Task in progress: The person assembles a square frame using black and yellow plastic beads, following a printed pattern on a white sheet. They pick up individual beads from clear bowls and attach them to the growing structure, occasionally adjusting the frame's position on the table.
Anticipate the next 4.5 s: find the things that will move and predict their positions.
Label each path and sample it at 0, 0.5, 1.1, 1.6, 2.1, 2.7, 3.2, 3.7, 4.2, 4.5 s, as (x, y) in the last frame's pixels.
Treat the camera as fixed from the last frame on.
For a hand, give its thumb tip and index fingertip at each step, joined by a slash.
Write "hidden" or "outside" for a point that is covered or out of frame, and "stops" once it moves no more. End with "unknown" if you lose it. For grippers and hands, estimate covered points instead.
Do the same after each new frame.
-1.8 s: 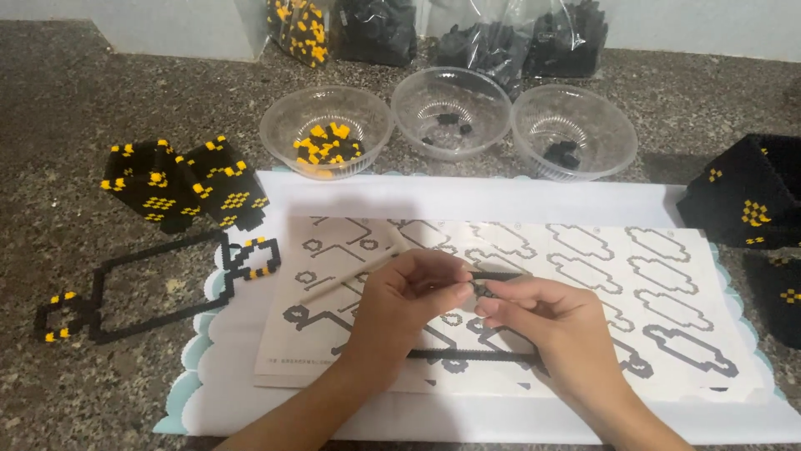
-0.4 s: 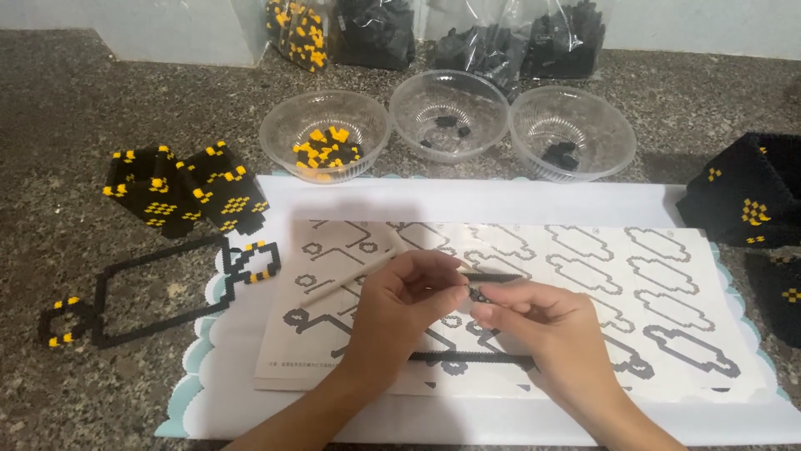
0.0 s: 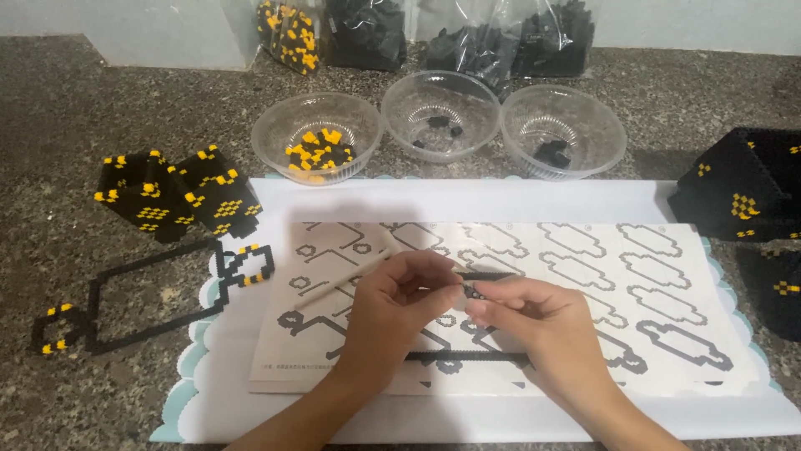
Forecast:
small white plastic mallet: (352, 274) (352, 274) (352, 274) (352, 274) (352, 274) (365, 263) (420, 285) (442, 299) (443, 288) (438, 291)
left hand: (457, 293)/(451, 274) (456, 291)/(453, 274) (455, 289)/(450, 271) (456, 290)/(453, 276) (454, 294)/(451, 281) (366, 284)/(351, 250) (412, 283)/(414, 297) (418, 304)/(443, 299) (419, 293)/(433, 295) (413, 293)/(430, 296)

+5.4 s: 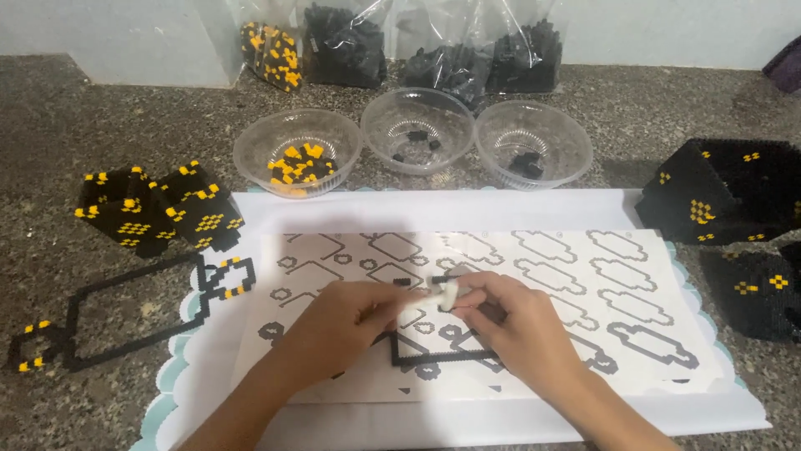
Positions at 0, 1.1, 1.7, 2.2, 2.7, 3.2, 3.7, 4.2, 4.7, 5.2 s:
small white plastic mallet: (416, 299) (418, 303) (421, 302) (424, 300) (433, 294) (428, 305) (423, 307) (371, 255) (331, 269) (315, 276)
small black bead piece: (446, 309) (445, 310) (443, 310) (446, 309) (448, 310) (451, 309) (454, 307) (457, 306) (473, 279) (460, 292)
left hand: (394, 308)/(426, 295) (390, 318)/(422, 303) (394, 322)/(422, 298) (394, 319)/(425, 296) (396, 315)/(433, 291) (399, 328)/(432, 300) (398, 333)/(426, 306) (349, 274)/(364, 248) (290, 285)/(326, 246) (400, 309)/(410, 275)
right hand: (465, 314)/(454, 292) (465, 314)/(455, 286) (464, 316)/(457, 287) (464, 317)/(453, 286) (466, 316)/(457, 297) (467, 316)/(457, 291) (465, 315)/(457, 291) (467, 307)/(452, 283) (479, 290)/(469, 278) (462, 305)/(457, 288)

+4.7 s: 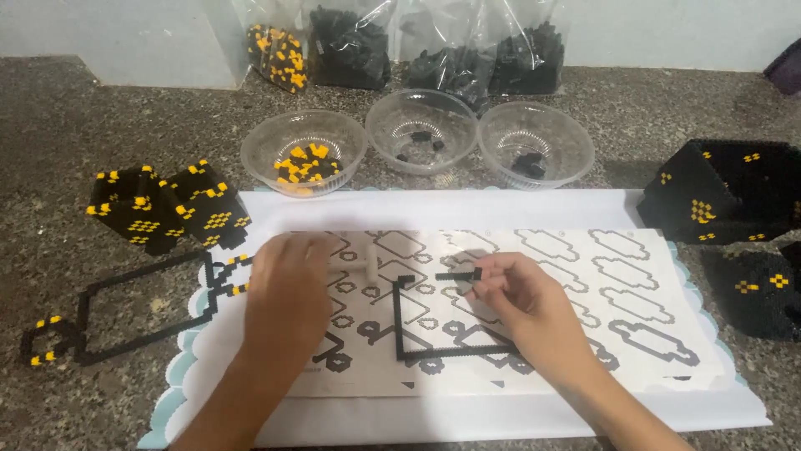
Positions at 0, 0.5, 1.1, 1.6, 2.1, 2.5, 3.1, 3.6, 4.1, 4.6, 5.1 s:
black square bead frame: (453, 314) (453, 314) (453, 314) (453, 314) (455, 337) (453, 338) (454, 365) (455, 359) stops
small black bead piece: (477, 274) (465, 287) (446, 301) (433, 306) (366, 245) (372, 252) (432, 312) (441, 311) (445, 313) (449, 312) (439, 303)
left hand: (298, 280)/(333, 242) (406, 303)/(416, 270) (430, 322)/(436, 292) (430, 314)/(425, 298) (363, 251)/(378, 239) (371, 262)/(384, 247) (428, 314)/(437, 308) (432, 311)/(438, 301) (429, 309)/(437, 309) (428, 309)/(439, 307) (432, 318)/(433, 283)
right hand: (483, 286)/(473, 273) (467, 300)/(461, 283) (461, 313)/(448, 296) (457, 320)/(441, 300) (457, 303)/(450, 286) (462, 303)/(440, 291) (458, 332)/(446, 319) (464, 320)/(443, 296) (464, 320)/(444, 293) (465, 322)/(445, 295) (471, 318)/(447, 285)

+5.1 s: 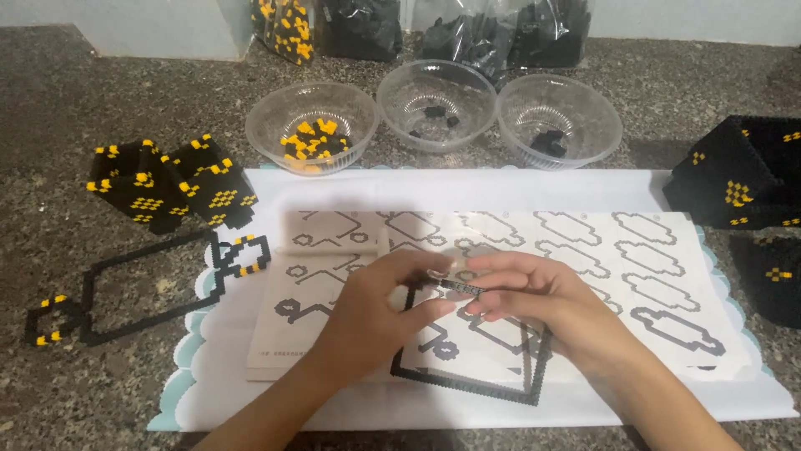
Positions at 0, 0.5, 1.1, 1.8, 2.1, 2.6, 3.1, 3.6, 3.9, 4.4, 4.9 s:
small white plastic mallet: (337, 249) (337, 249) (337, 249) (337, 249) (337, 249) (337, 249) (348, 254) (400, 246) (418, 256) (429, 254) (445, 268)
black square bead frame: (473, 338) (481, 336) (481, 333) (479, 333) (476, 336) (474, 339) (484, 326) (490, 314) stops
left hand: (449, 303)/(451, 266) (438, 293)/(451, 272) (436, 290)/(450, 272) (432, 288)/(449, 271) (448, 301)/(451, 279) (447, 299)/(447, 285) (374, 247)/(374, 221) (386, 243)/(399, 241) (402, 278)/(413, 264) (380, 284)/(424, 250) (398, 303)/(446, 268)
right hand: (488, 303)/(463, 268) (489, 305)/(468, 287) (496, 304)/(476, 281) (496, 304)/(475, 281) (495, 304)/(473, 283) (486, 307)/(466, 288) (483, 298)/(473, 272) (503, 276)/(488, 260) stops

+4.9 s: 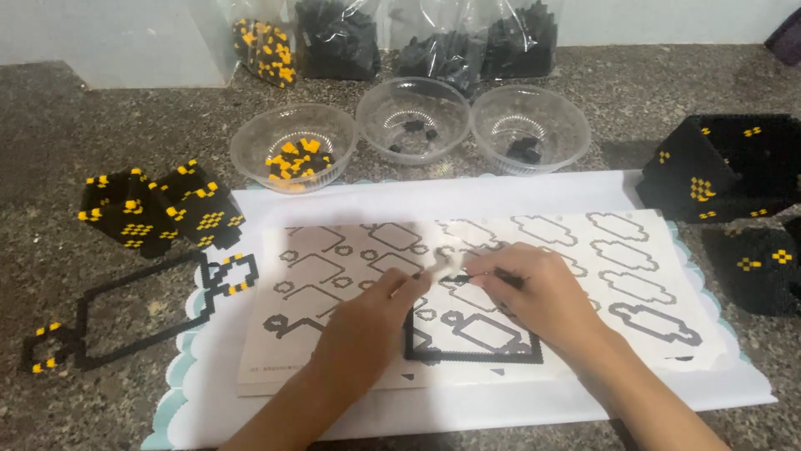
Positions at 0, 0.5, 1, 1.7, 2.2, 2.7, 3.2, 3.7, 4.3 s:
small white plastic mallet: (425, 276) (423, 268) (429, 282) (416, 263) (418, 268) (415, 258) (420, 277) (415, 267) (340, 264)
black square bead frame: (473, 318) (474, 318) (474, 317) (474, 318) (474, 317) (475, 318) (472, 318) (472, 318) (483, 300)
left hand: (381, 312)/(426, 275) (386, 294)/(418, 264) (382, 310)/(419, 283) (384, 293)/(414, 264) (377, 298)/(407, 267) (374, 308)/(410, 267) (381, 324)/(418, 279) (384, 303)/(413, 270) (330, 270)/(341, 250)
right hand: (480, 280)/(465, 269) (482, 278)/(468, 271) (481, 277)/(466, 268) (482, 280)/(467, 270) (484, 279)/(466, 270) (482, 279)/(466, 269) (483, 279)/(467, 272) (478, 280)/(467, 272) (507, 262)/(494, 252)

